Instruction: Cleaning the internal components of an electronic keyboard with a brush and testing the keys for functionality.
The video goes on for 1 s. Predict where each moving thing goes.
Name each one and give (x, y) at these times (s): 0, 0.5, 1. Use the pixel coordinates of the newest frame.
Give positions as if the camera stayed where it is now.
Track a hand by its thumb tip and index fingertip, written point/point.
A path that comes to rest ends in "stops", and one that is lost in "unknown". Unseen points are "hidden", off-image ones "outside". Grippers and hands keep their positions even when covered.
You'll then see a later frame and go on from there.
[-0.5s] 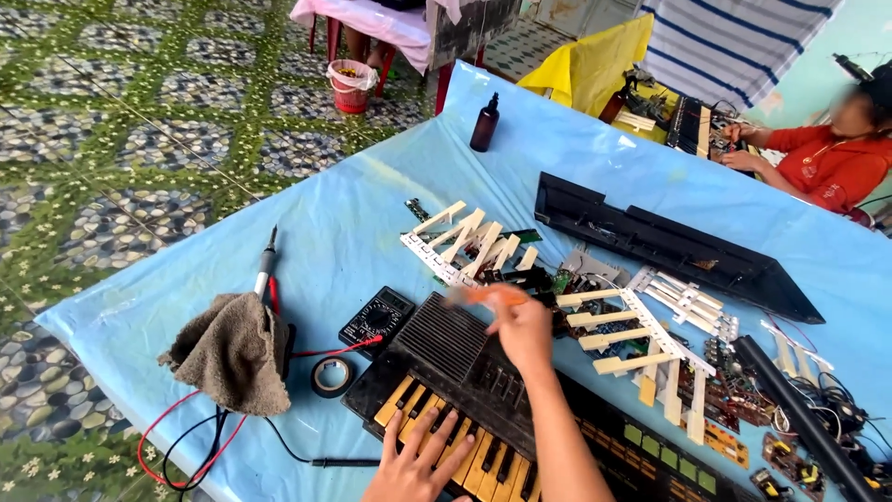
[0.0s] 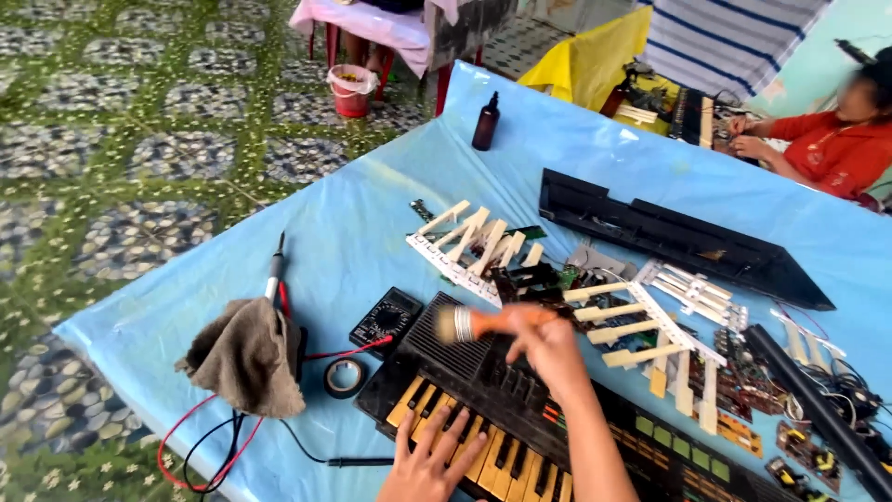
orange-handled paintbrush: (485, 323) outside outside
right hand: (513, 313)/(500, 313) outside outside

